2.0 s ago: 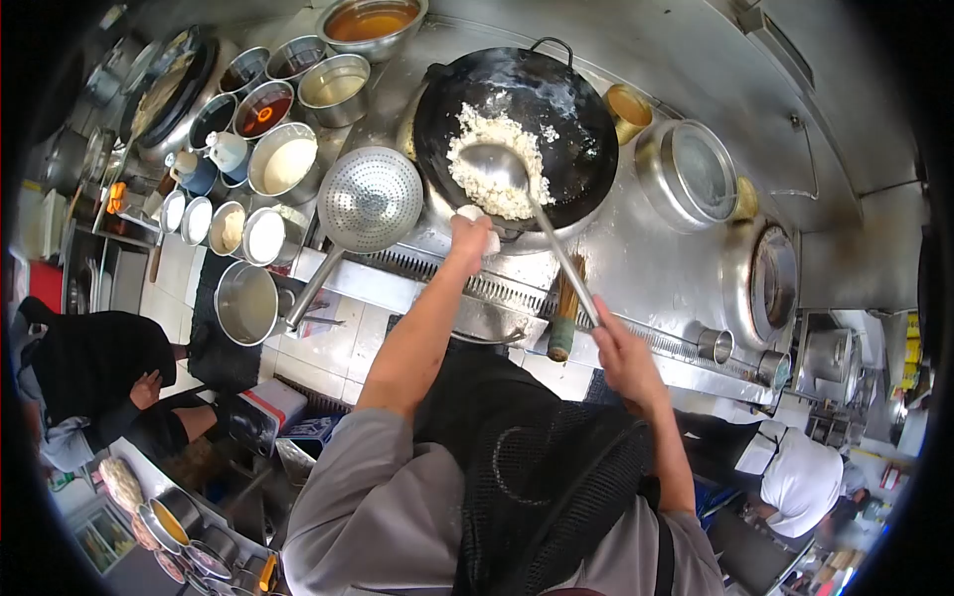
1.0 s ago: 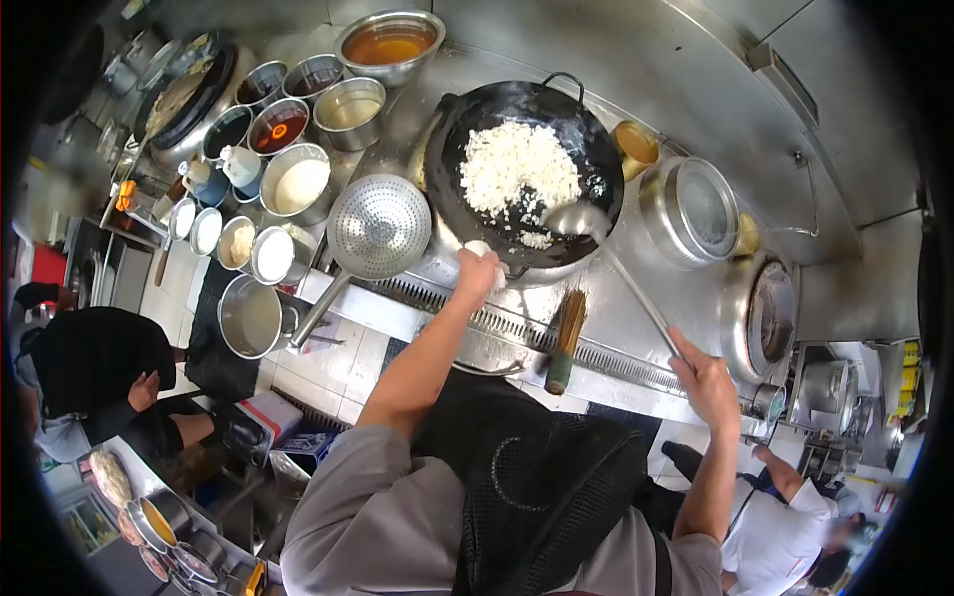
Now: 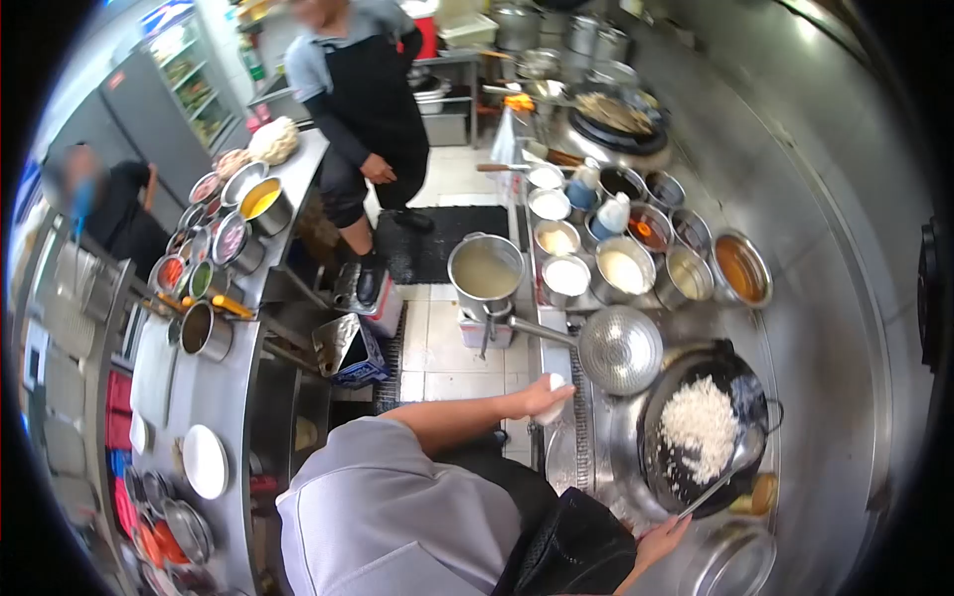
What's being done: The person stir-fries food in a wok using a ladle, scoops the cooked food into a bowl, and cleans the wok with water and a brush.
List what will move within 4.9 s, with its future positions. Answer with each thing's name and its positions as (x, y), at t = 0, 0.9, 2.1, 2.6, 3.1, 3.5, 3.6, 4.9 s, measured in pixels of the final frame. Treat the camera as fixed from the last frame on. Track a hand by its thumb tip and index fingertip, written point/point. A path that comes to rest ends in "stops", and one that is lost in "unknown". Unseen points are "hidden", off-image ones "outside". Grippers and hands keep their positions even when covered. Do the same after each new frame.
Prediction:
long steel ladle with wooden grip: (714, 486) (696, 472) (686, 481) stops
white cloth: (553, 398) (465, 395) (440, 420) (432, 390) (403, 383) (421, 371) (425, 375) (499, 444)
left hand: (571, 386)/(561, 384) (480, 379)/(483, 384) (457, 410)/(461, 409) (444, 378)/(453, 378) (412, 367)/(421, 368) (425, 351)/(442, 354) (426, 352)/(445, 358) (504, 420)/(516, 441)
right hand: (676, 514)/(691, 510) (654, 515)/(687, 507) (553, 541)/(547, 519) (451, 491)/(432, 464) (449, 446)/(439, 423) (499, 444)/(500, 444) (498, 458)/(501, 458) (529, 484)/(535, 472)

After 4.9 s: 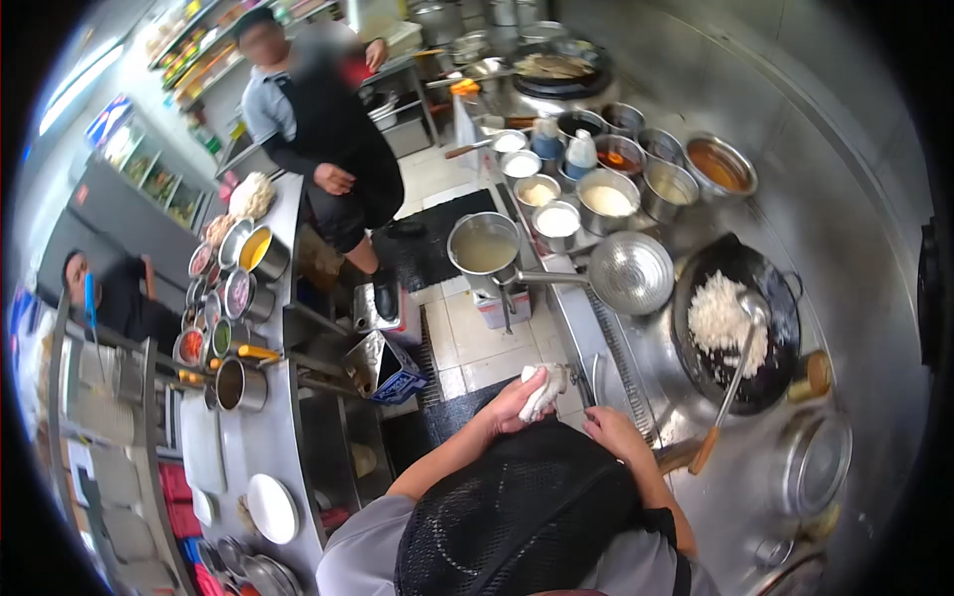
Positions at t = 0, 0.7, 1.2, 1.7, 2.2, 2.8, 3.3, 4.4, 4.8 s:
long steel ladle with wooden grip: (736, 378) (737, 387) (739, 367) (754, 377) (750, 354) (723, 411) (771, 428) (759, 389) (764, 371)
white cloth: (543, 389) (576, 377) (514, 372) (578, 359) (632, 334) (678, 360) (681, 367) stops
heap of fried rice: (723, 319) (723, 319) (723, 319) (723, 319) (723, 319) (744, 339) (741, 326) (732, 318) (721, 313)
left hand: (539, 363)/(558, 381) (589, 365)/(591, 364) (524, 359)/(525, 352) (582, 336)/(591, 343) (641, 302)/(651, 329) (692, 352)/(691, 361) (699, 370)/(697, 370) (692, 360)/(693, 364) (685, 363)/(686, 365)
right hand: (585, 422)/(588, 409) (721, 422)/(747, 401) (716, 413)/(739, 392) (738, 400)/(750, 391) (743, 368)/(745, 366) (713, 473)/(734, 448) (766, 501)/(785, 473) (729, 408)/(747, 406) (740, 388)/(754, 387)

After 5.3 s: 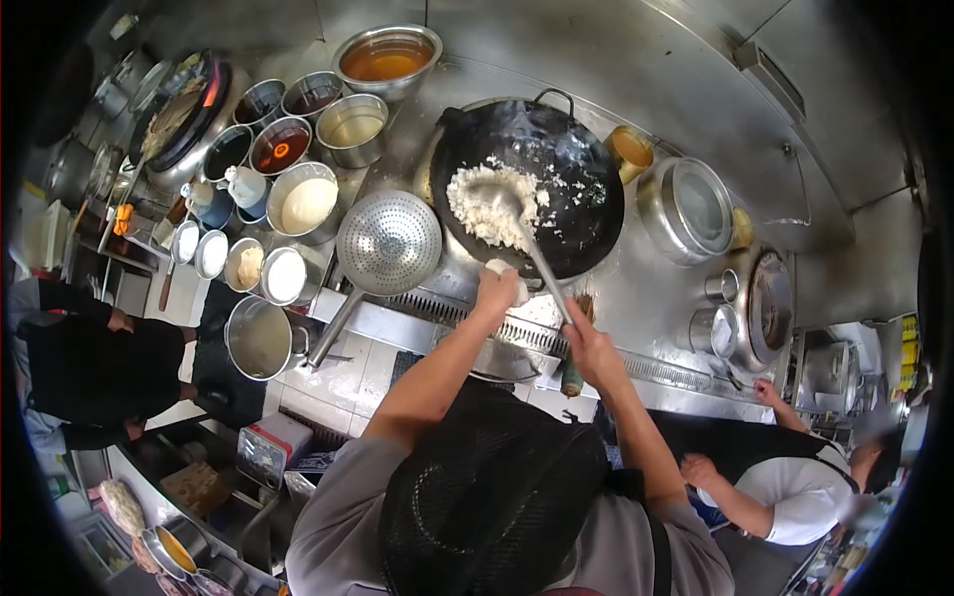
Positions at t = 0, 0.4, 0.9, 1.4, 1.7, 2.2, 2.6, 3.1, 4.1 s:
long steel ladle with wooden grip: (538, 259) (542, 277) (563, 270) (585, 238) (577, 237) (587, 241) (591, 245) (582, 266) (572, 287)
heap of fried rice: (493, 206) (497, 198) (500, 195) (507, 192) stops
right hand: (574, 320)/(579, 289) (584, 341)/(586, 312) (601, 348)/(602, 321) (607, 317)/(609, 294) (598, 291)/(605, 268) (603, 276)/(596, 264) (601, 287)/(603, 268) (585, 322)/(591, 289) (441, 503)/(433, 501)

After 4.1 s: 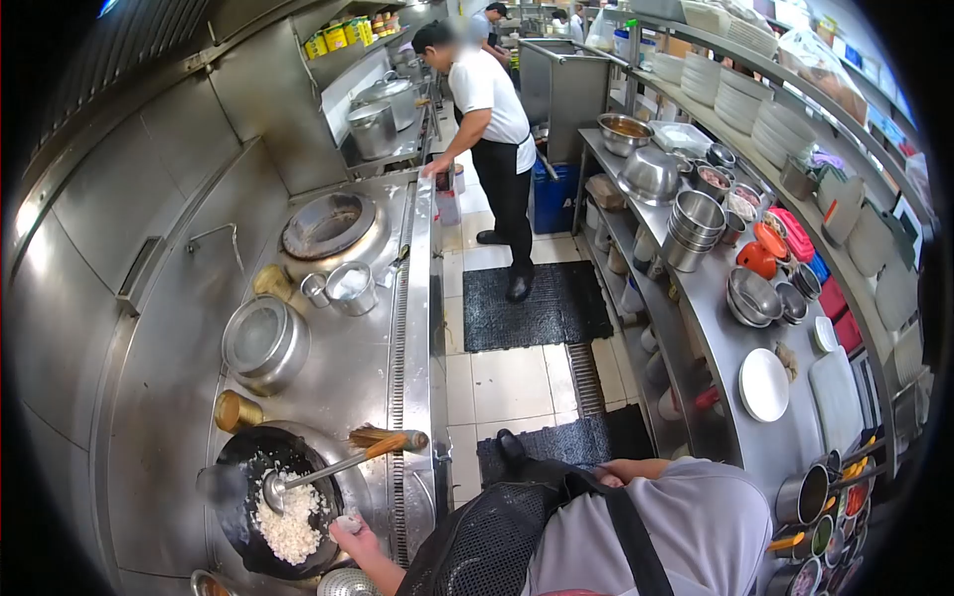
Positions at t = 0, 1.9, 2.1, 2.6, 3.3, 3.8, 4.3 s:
long steel ladle with wooden grip: (331, 469) (331, 469) (331, 469) (331, 469) (331, 469) (325, 482) (283, 456)
right hand: (600, 479)/(603, 484) (628, 376)/(633, 371) (626, 478)/(632, 478) (565, 419)/(562, 414) (514, 432)/(506, 420) (383, 488)/(356, 479) (321, 460)/(308, 448)

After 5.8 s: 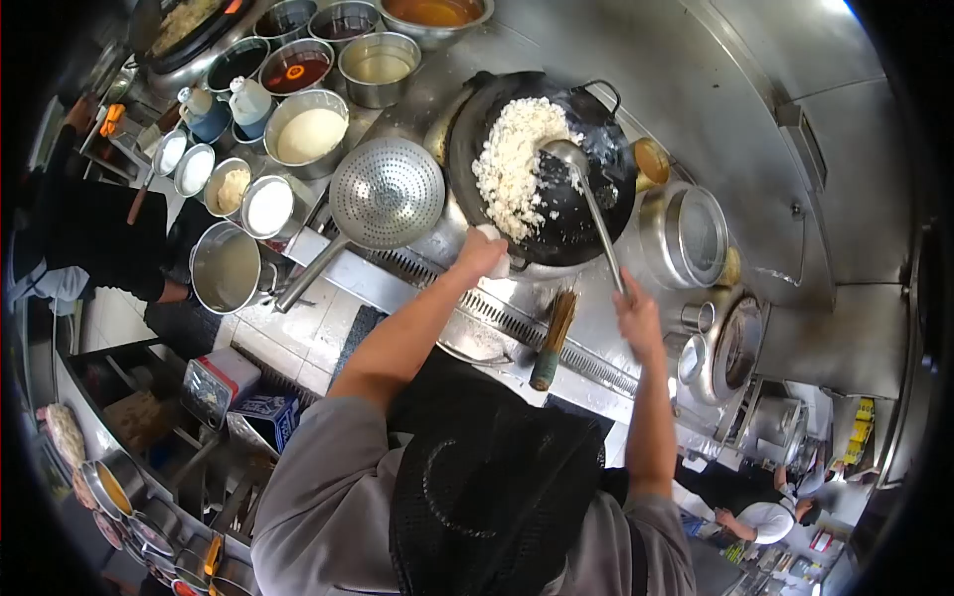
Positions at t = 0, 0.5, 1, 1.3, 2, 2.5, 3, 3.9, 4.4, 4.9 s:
black two-handled wok: (543, 168) (544, 169) (543, 170) (546, 190) (547, 198) (544, 167) stops
long steel ladle with wooden grip: (599, 223) (575, 222) (602, 237) (610, 286) (576, 311) (610, 224) (555, 255) (624, 201) (632, 224) (593, 229)
white cloth: (492, 249) (490, 247) (488, 248) (500, 289) (486, 294) (495, 245) (457, 250) (608, 286) (633, 273) (608, 256)
heap of fried rice: (514, 164) (514, 164) (510, 177) (516, 206) (518, 203) (529, 182) stops
left hand: (503, 239)/(484, 234) (499, 241)/(483, 233) (500, 238)/(500, 234) (510, 275)/(513, 268) (497, 282)/(497, 280) (506, 233)/(483, 231) (463, 222)/(464, 226) (640, 293)/(603, 251) (661, 267)/(646, 255) (630, 258)/(600, 235)
right hand: (621, 296)/(627, 267) (572, 281)/(580, 262) (604, 327)/(618, 304) (646, 382)/(645, 355) (620, 389)/(621, 358) (611, 331)/(625, 300) (560, 325)/(569, 292) (584, 327)/(595, 318) (579, 360)/(591, 354) (548, 358)/(558, 360)

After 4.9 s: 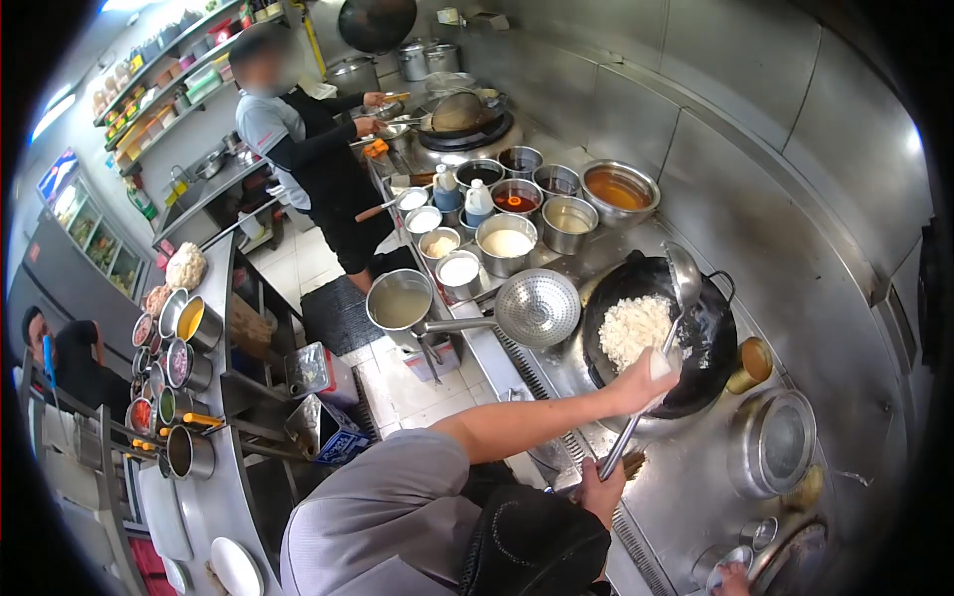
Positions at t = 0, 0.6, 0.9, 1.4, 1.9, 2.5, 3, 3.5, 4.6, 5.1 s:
long steel ladle with wooden grip: (660, 358) (689, 335) (658, 358) (628, 408) (640, 403) (652, 389) (667, 384) (668, 378) (653, 399) (635, 401)
white cloth: (662, 372) (569, 367) (440, 386) (397, 392) (446, 393) (516, 399) (524, 402) (594, 374) stops
left hand: (676, 374)/(662, 358) (575, 347)/(581, 341) (435, 359)/(453, 368) (398, 371)/(408, 375) (451, 377)/(455, 374) (510, 374)/(526, 379) (515, 376)/(535, 385) (598, 350)/(593, 356) (604, 370)/(601, 368) (605, 374)/(600, 373)
right hand: (587, 457)/(595, 466) (624, 423)/(633, 420) (621, 421)/(631, 417) (603, 448)/(618, 440) (616, 443)/(635, 429) (644, 432)/(658, 415) (665, 440)/(675, 420) (658, 441)/(671, 418) (646, 468)/(660, 441) (627, 473)/(641, 451)

